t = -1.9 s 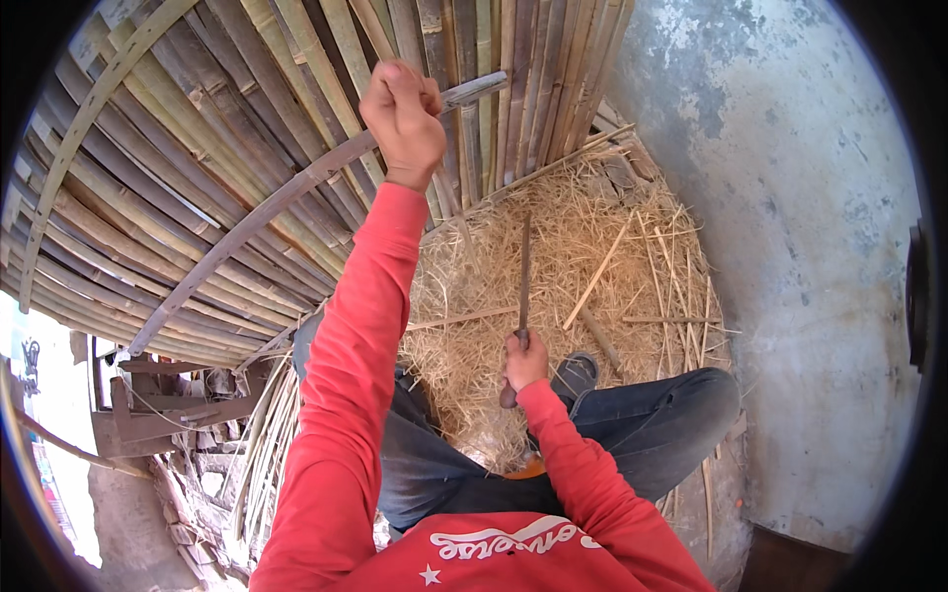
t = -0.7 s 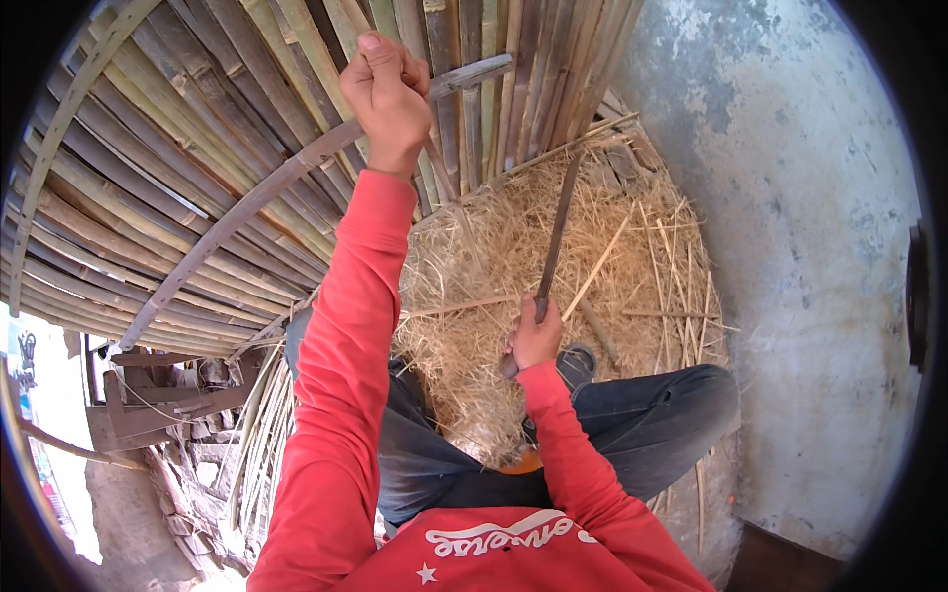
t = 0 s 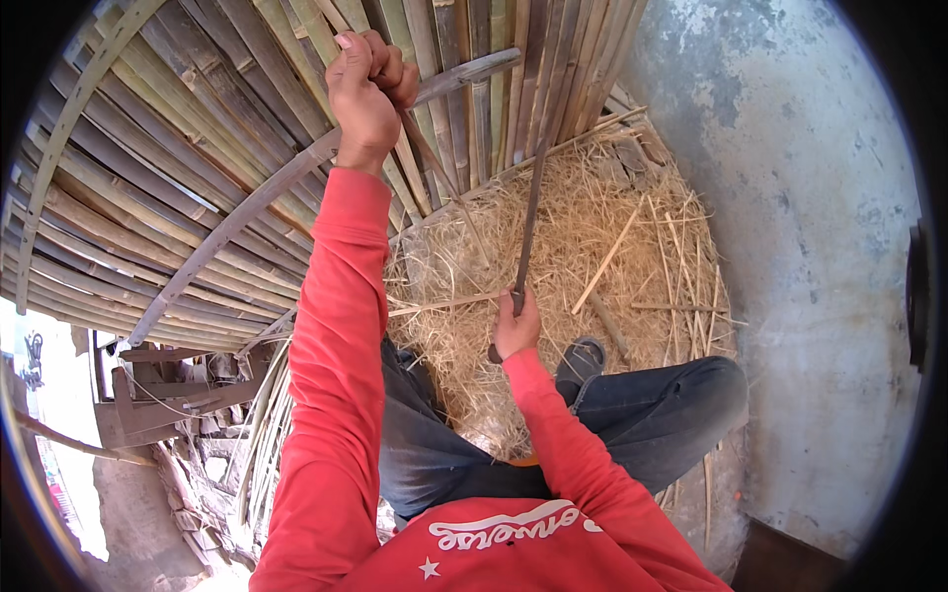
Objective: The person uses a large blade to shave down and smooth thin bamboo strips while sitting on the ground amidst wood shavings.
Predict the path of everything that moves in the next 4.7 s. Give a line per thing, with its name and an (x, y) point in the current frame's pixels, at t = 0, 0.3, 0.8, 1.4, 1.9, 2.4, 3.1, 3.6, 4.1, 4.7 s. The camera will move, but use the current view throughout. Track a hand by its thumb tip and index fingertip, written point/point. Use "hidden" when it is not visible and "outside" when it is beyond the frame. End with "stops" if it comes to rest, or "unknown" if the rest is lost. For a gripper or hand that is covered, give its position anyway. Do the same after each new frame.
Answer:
machete with dark wooden handle: (527, 244) (501, 326) (532, 282) (547, 292) (626, 245) (541, 273) (567, 298) (537, 329) (522, 316) (641, 215)
long flat bamboo slat: (410, 126) (434, 115) (410, 120) (481, 114) (491, 114) (497, 114) (486, 126) (500, 115) (490, 119) (481, 125)
left hand: (337, 26)/(370, 74) (372, 18)/(401, 71) (341, 31)/(375, 76) (465, 19)/(490, 67) (524, 55)/(521, 59) (530, 59)/(519, 67) (505, 53)/(496, 67) (517, 61)/(516, 71) (513, 62)/(513, 72) (466, 38)/(482, 55)
right hand: (502, 299)/(504, 301) (490, 344)/(491, 351) (506, 321)/(507, 326) (522, 332)/(523, 336) (596, 303)/(591, 297) (545, 326)/(541, 327) (557, 339)/(555, 343) (529, 364)/(531, 369) (520, 351)/(520, 353) (598, 282)/(588, 275)

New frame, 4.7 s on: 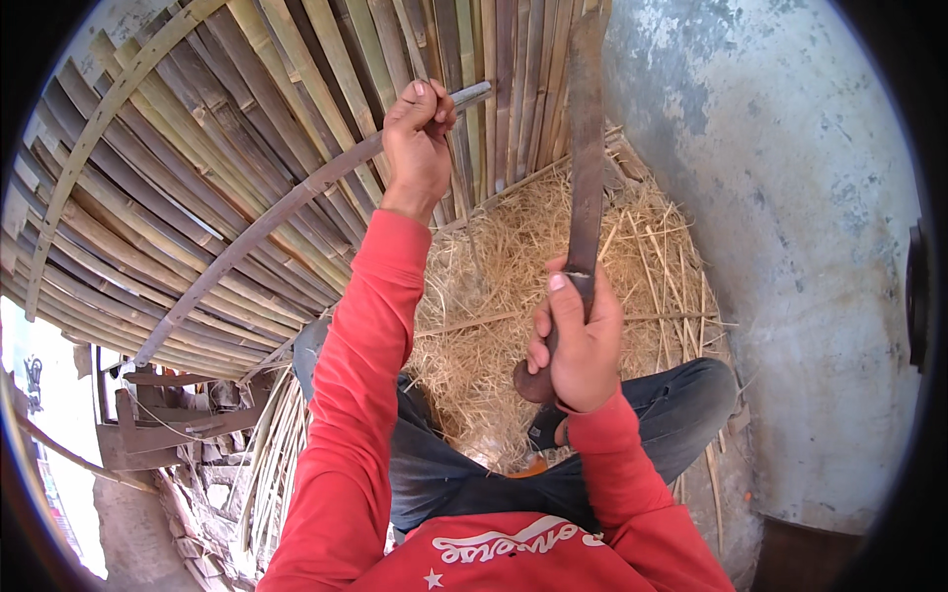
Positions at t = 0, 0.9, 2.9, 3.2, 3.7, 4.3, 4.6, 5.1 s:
machete with dark wooden handle: (585, 215) (539, 249) (520, 383) (618, 319) (712, 243) (593, 286) (601, 301) (687, 251)
long flat bamboo slat: (449, 155) (449, 165) (561, 291) (561, 291) (561, 291) hidden hidden hidden
narrow pale bamboo strip: (449, 328) (449, 328) (449, 328) (443, 329) (467, 335) (474, 340) (495, 332) (595, 310)
left hand: (426, 80)/(441, 93) (427, 68)/(441, 82) (428, 251)/(421, 247) (437, 343)/(428, 331) (459, 342)/(458, 335) (458, 351)/(458, 359) (473, 347)/(471, 356) (598, 314)/(589, 316)
right hand: (552, 278)/(545, 274) (518, 304)/(516, 311) (505, 415)/(508, 422) (601, 371)/(603, 365) (681, 287)/(689, 288) (607, 326)/(611, 321) (607, 334)/(612, 325) (713, 306)/(716, 299)

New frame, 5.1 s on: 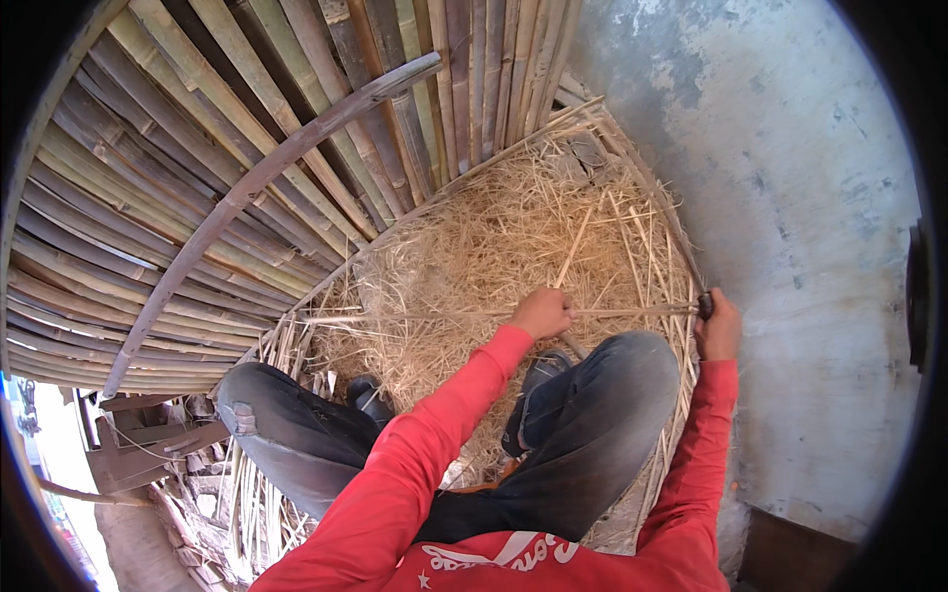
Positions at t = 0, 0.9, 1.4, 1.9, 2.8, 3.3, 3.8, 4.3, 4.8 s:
machete with dark wooden handle: (677, 244) (540, 303) (617, 278) (591, 303) (696, 190) (535, 111) (589, 145) (486, 307) (473, 312)
short wide bamboo piece: (568, 337) (568, 337) (568, 337) (568, 337) (645, 235) (490, 156) (415, 212) (456, 281) (463, 287)
left hand: (574, 314)/(564, 316) (455, 365)/(460, 356) (461, 372)/(466, 363) (459, 376)/(463, 365) (515, 297)/(514, 282) (507, 167)/(514, 152) (417, 236)/(421, 222) (454, 296)/(458, 288) (463, 297)/(465, 292)
right hand: (704, 307)/(708, 300) (572, 337)/(577, 332) (638, 322)/(647, 316) (615, 349)/(624, 346) (689, 273)/(699, 269) (542, 232)/(552, 212) (569, 224)/(583, 233) (485, 360)/(500, 376) (470, 356)/(488, 370)

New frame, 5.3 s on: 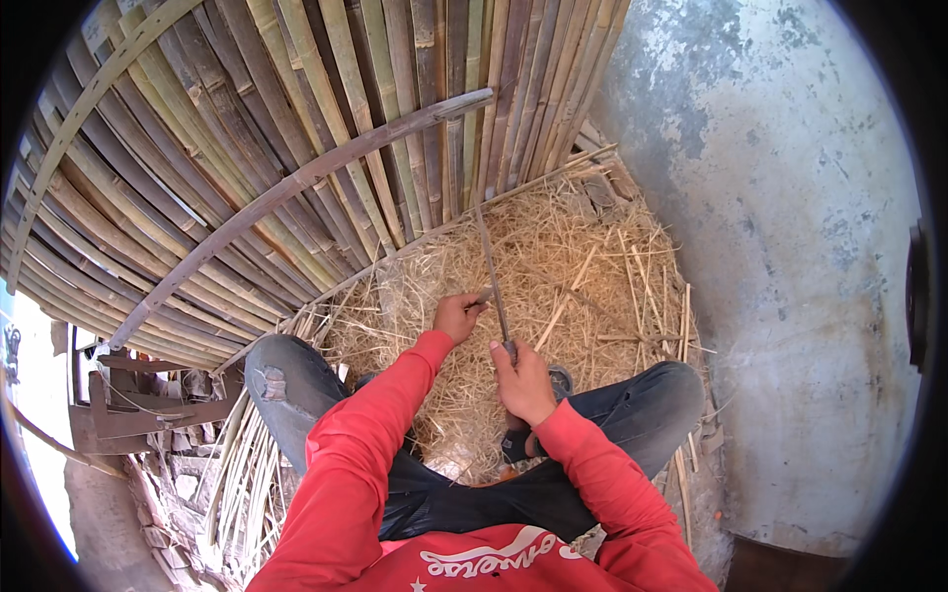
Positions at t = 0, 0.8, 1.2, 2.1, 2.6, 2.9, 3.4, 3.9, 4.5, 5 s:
machete with dark wooden handle: (499, 308) (499, 306) (496, 310) (518, 277) (501, 301) (494, 312) (489, 325) (487, 332) (478, 312) (460, 342)
short wide bamboo piece: (483, 297) (481, 309) (488, 310) (499, 269) (493, 303) (490, 318) (486, 314) hidden hidden (435, 303)
left hand: (479, 307)/(482, 302) (482, 308)/(484, 305) (476, 324)/(479, 309) (419, 245)/(418, 236) (572, 308)/(551, 287) (721, 549)/(610, 490) (779, 538)/(719, 485) (480, 222)/(462, 217) (506, 344)/(525, 326) (410, 250)/(422, 288)
right hand: (492, 345)/(501, 363) (496, 353)/(505, 368) (494, 348)/(503, 363) (505, 313)/(514, 331) (482, 361)/(492, 369) (478, 359)/(488, 366) (484, 355)/(492, 363) (482, 358)/(489, 369) (472, 343)/(474, 348) (456, 362)/(459, 371)

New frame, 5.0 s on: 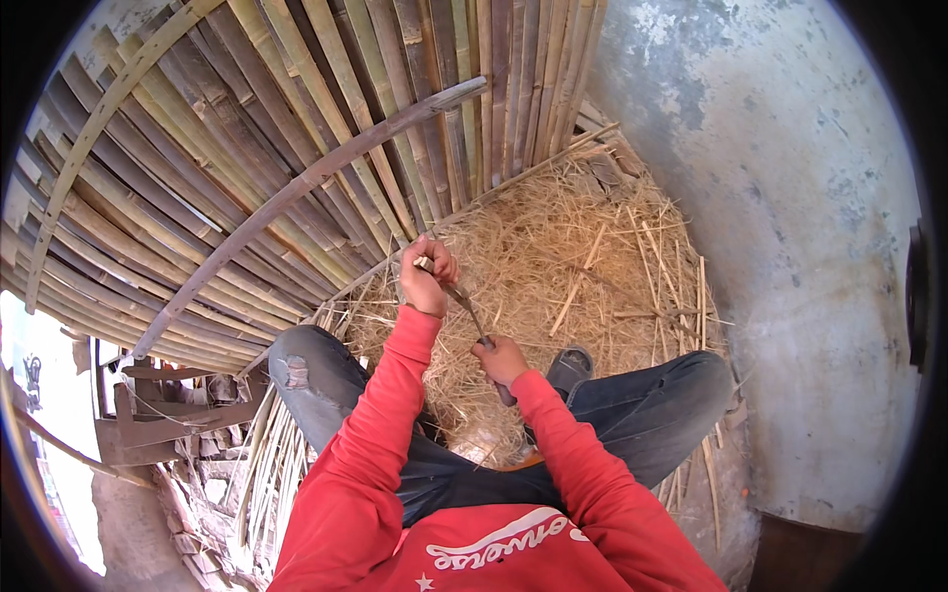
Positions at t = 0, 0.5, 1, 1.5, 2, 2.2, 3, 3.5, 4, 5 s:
machete with dark wooden handle: (477, 326) (467, 319) (542, 287) (516, 290) (525, 306) (545, 281) (737, 313) (672, 298) (611, 280) (449, 400)
short wide bamboo piece: (449, 287) (413, 281) (361, 239) (663, 229) hidden hidden hidden hidden hidden hidden
thin yellow bamboo strip: (579, 278) (579, 278) (579, 278) (579, 278) (579, 278) (579, 278) (579, 278) (579, 278) (626, 274) (510, 442)
left hand: (419, 235)/(434, 271) (350, 227)/(362, 259) (236, 235)/(261, 261) (533, 191)/(574, 201) (270, 312)/(292, 290) (257, 376)/(246, 375) (323, 405)/(316, 405) (324, 404)/(319, 408) (317, 368)/(313, 369) (362, 345)/(439, 358)
right hand: (474, 346)/(479, 355) (484, 356)/(485, 362) (530, 307)/(532, 316) (506, 317)/(507, 326) (514, 324)/(514, 336) (529, 299)/(530, 309) (718, 343)/(717, 351) (677, 321)/(684, 315) (616, 305)/(623, 298) (536, 346)/(522, 342)

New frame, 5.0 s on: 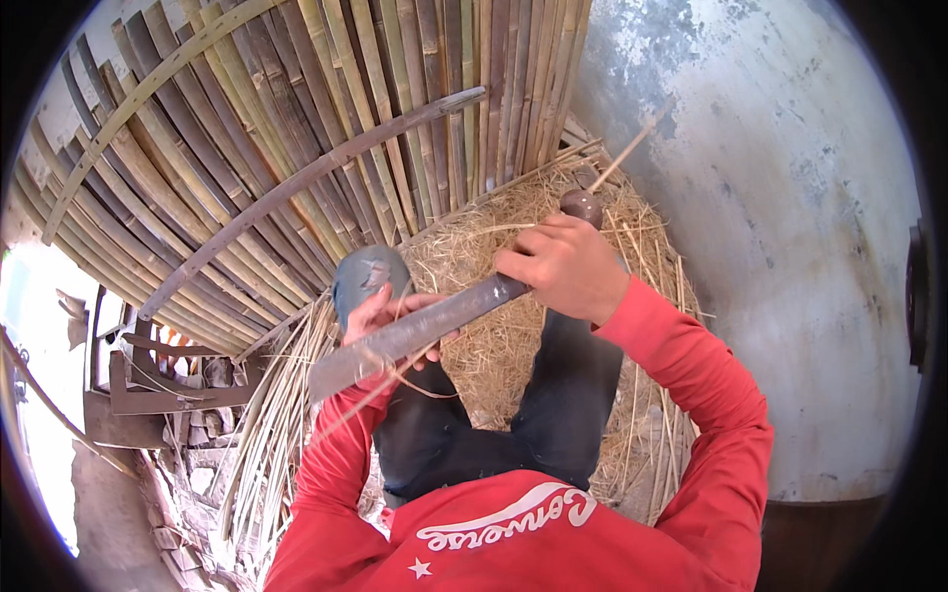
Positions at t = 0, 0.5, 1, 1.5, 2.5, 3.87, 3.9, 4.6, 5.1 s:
machete with dark wooden handle: (452, 314) (488, 315) (508, 307) (526, 317) (510, 301) (491, 310) (491, 309) (639, 240) (507, 302)
thin yellow bamboo strip: (511, 269) (545, 282) (565, 251) (601, 277) (572, 269) (572, 251) (572, 251) (522, 240) (585, 244)
left hand: (374, 277)/(441, 293) (243, 322)/(256, 319) (399, 403)/(394, 362) (415, 388)/(412, 365) (459, 394)/(468, 393) (502, 343)/(508, 360) (500, 344)/(507, 361) (440, 377)/(445, 395) (511, 331)/(513, 348)
right hand: (525, 264)/(513, 257) (561, 266)/(560, 264) (574, 266)/(569, 260) (595, 283)/(592, 279) (583, 331)/(584, 317) (541, 354)/(573, 345) (542, 351)/(572, 343) (645, 276)/(648, 294) (557, 337)/(587, 330)

